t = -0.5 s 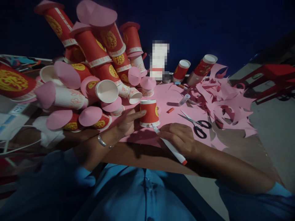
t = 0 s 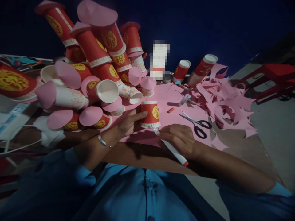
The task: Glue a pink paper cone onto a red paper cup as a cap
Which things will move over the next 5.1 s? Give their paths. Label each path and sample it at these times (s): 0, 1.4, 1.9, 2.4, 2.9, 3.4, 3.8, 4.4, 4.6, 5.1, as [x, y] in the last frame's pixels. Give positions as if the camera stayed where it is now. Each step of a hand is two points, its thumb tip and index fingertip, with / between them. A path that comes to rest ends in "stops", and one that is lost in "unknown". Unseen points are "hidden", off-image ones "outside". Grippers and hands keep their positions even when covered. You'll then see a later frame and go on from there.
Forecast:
right hand: [160, 138]/[158, 138] [162, 137]/[161, 139] [162, 136]/[159, 139] [162, 135]/[160, 138] [162, 134]/[161, 138] [163, 132]/[162, 137] [164, 132]/[162, 137] [163, 133]/[162, 137] [163, 132]/[163, 136] [163, 134]/[162, 138]

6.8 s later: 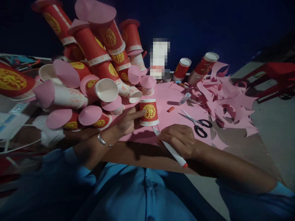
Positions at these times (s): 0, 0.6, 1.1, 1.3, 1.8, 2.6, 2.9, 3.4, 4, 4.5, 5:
right hand: [159, 139]/[158, 140] [163, 135]/[161, 138] [161, 136]/[160, 136] [159, 139]/[157, 138] [160, 139]/[159, 139] [159, 139]/[158, 140] [159, 138]/[158, 139] [159, 136]/[157, 139] [158, 136]/[158, 140] [162, 133]/[161, 136] [162, 133]/[161, 135]

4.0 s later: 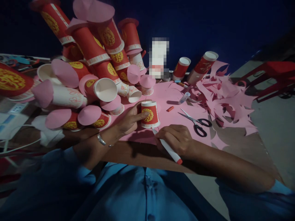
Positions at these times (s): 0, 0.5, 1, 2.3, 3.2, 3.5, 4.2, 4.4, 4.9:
white pen-shaped craft knife with red end: [168, 148] [174, 145] [172, 144] [169, 147] stops

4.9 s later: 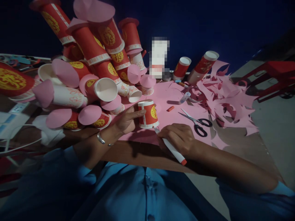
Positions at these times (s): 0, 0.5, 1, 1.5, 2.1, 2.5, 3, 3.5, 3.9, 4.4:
left hand: [147, 110]/[151, 98] [145, 108]/[149, 97] [146, 107]/[150, 99] [147, 108]/[151, 99] [148, 109]/[150, 101] [149, 110]/[150, 102] [149, 111]/[151, 103] [149, 110]/[150, 103] stops

